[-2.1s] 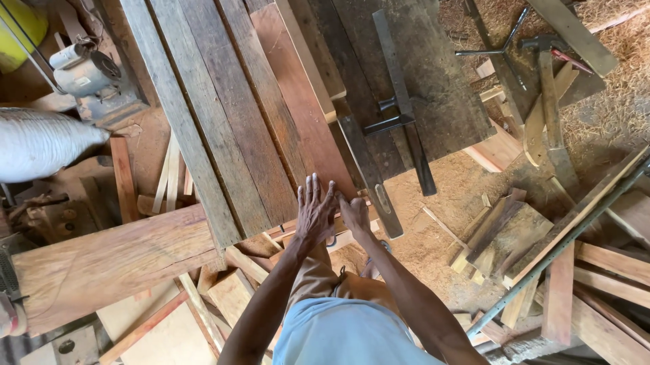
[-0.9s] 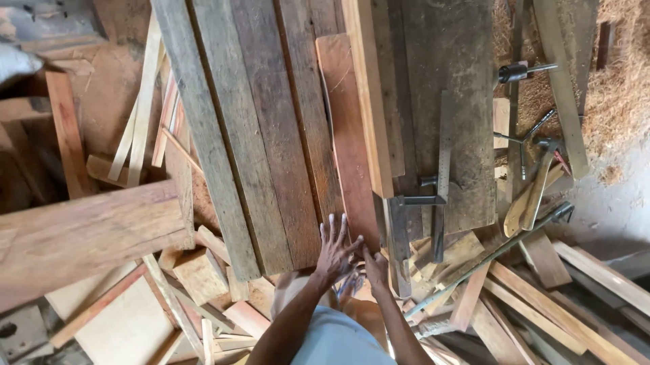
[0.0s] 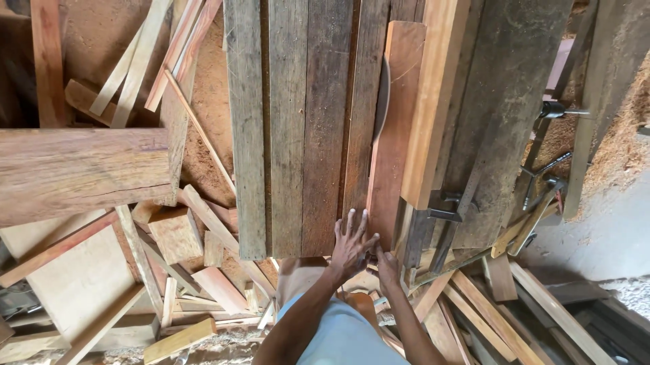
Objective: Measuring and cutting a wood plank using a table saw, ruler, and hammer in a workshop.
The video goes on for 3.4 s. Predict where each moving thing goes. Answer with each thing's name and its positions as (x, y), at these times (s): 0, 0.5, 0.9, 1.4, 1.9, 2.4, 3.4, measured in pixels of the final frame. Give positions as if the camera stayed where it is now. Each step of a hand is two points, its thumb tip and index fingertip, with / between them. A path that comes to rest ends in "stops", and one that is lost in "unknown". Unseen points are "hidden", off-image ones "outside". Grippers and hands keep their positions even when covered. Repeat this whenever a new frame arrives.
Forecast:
reddish-brown wood plank: (393, 137) (396, 141) (394, 137) (392, 148) (389, 169) (368, 280) (284, 187)
left hand: (367, 256)/(378, 236) (368, 259)/(378, 237) (366, 251)/(378, 237) (379, 221)/(369, 197) (377, 237)/(369, 213) (360, 301)/(353, 285) (503, 152)/(504, 115)
right hand: (377, 242)/(372, 254) (378, 246)/(372, 257) (366, 246)/(400, 236) (363, 246)/(398, 237) (363, 262)/(394, 257) (354, 317)/(382, 305) (437, 260)/(455, 255)

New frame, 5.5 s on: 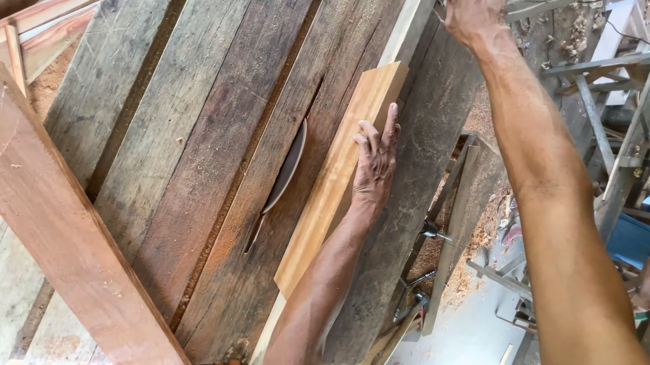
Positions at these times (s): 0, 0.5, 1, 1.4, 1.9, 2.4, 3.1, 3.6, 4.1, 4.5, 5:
reddish-brown wood plank: (71, 243) (71, 243) (71, 243) (71, 243) (71, 243) (71, 243) (154, 332) (238, 331) (246, 326) (247, 327) outside
black claw hammer: hidden hidden hidden hidden (459, 46) (380, 285) outside stops
left hand: (370, 140)/(387, 115) (367, 139)/(385, 115) (368, 138)/(387, 112) (370, 137)/(387, 111) (368, 134)/(385, 108) outside/(405, 348) outside (247, 334)/(224, 308) (254, 321)/(239, 291) (257, 310)/(242, 278) outside

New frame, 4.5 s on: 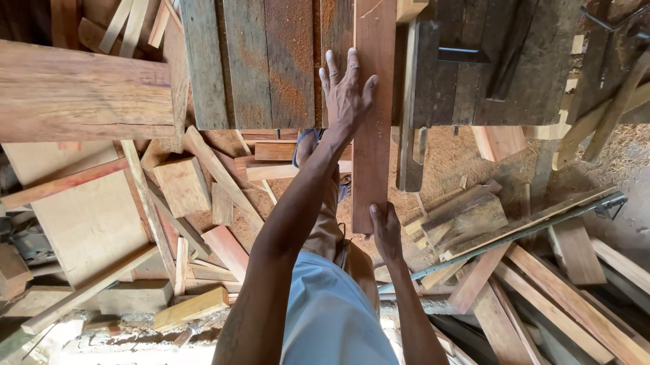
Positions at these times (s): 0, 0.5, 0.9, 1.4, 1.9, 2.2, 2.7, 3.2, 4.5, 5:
reddish-brown wood plank: (373, 101) (366, 148) (276, 101) (253, 74) (253, 74) (253, 74) (253, 74) (253, 74) (253, 74) (233, 70)
black claw hammer: (511, 49) (511, 49) (511, 49) (535, 60) (450, 196) (432, 186) (431, 183) (427, 181) (442, 193) (492, 114)
left hand: (375, 78)/(350, 49) (389, 156)/(348, 110) (298, 102)/(268, 75) (455, 97)/(412, 67) (428, 98)/(401, 62) (426, 99)/(400, 60) (424, 100)/(398, 62) (425, 102)/(398, 62) (422, 102)/(393, 64) (257, 64)/(192, 60)
right hand: (374, 206)/(372, 207) (368, 246)/(368, 245) (383, 209)/(379, 199) (500, 97)/(514, 92) (443, 195)/(450, 174) (426, 184)/(427, 164) (423, 183)/(427, 163) (423, 182)/(426, 163) (437, 197)/(445, 175) (472, 176)/(495, 163)

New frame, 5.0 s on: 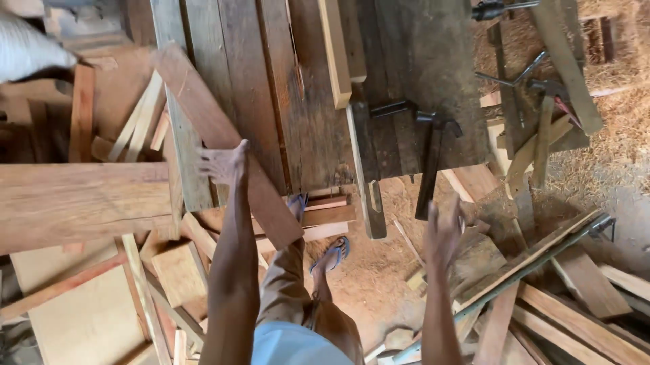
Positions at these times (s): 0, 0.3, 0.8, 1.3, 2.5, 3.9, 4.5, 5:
reddish-brown wood plank: (229, 145) (286, 168) (341, 167) (340, 160) (339, 149) (334, 121) (333, 96) (333, 79)
left hand: (247, 138)/(198, 141) (303, 170)/(266, 174) (337, 159)/(317, 146) (330, 140)/(318, 126) (332, 122)/(319, 107) (327, 129)/(316, 112) (326, 154)/(319, 135) (329, 196)/(326, 156)
right hand: (428, 205)/(447, 193) (341, 278)/(355, 257) (354, 270)/(356, 266) (351, 253)/(347, 252) (348, 235)/(341, 236) (340, 214)/(334, 236) (336, 183)/(332, 206) (335, 167)/(330, 187)

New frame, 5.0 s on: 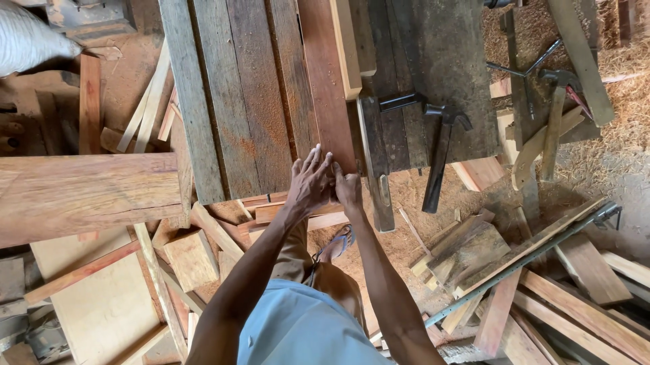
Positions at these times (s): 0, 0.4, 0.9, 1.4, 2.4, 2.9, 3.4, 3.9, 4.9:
reddish-brown wood plank: (327, 71) (326, 69) (324, 59) (322, 59) (323, 25) (323, 69) (318, 46) (310, 22) (304, 11)
pale wooden push stick: (538, 142) (538, 142) (538, 142) (542, 144) (567, 161) (361, 174) (355, 163) (350, 155) (354, 134)
left hand: (331, 192)/(325, 152) (328, 178)/(327, 147) (324, 180)/(331, 151) (327, 176)/(329, 148) (328, 154)/(333, 120) (328, 132)/(329, 104) (325, 123)/(330, 96) (324, 118)/(327, 92) (281, 147)/(285, 138)
right hand: (335, 162)/(332, 183) (333, 156)/(332, 180) (355, 175)/(349, 188) (539, 163)/(577, 160) (531, 194)/(547, 192) (365, 212)/(372, 190) (350, 198)/(360, 180) (343, 191)/(358, 170) (347, 166)/(363, 152)

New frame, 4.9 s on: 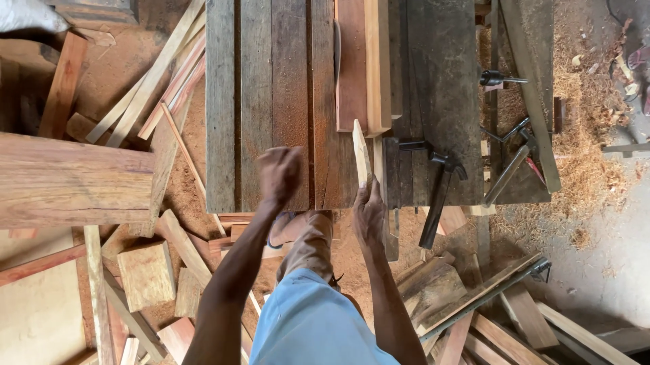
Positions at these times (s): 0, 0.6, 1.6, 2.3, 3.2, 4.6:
reddish-brown wood plank: (351, 51) (345, 45) (347, 49) (343, 34) (343, 1) (200, 86)
pale wooden push stick: (362, 160) (358, 159) (359, 132) (358, 118) (359, 80) (296, 167)
left hand: (296, 161)/(301, 154) (240, 174)/(219, 160) (241, 171)/(221, 158) (241, 168)/(221, 154) unknown
right hand: (365, 186)/(375, 176) (363, 179)/(372, 169) (364, 155)/(371, 148) (362, 139)/(374, 133) (367, 93)/(374, 92) (306, 218)/(311, 192)

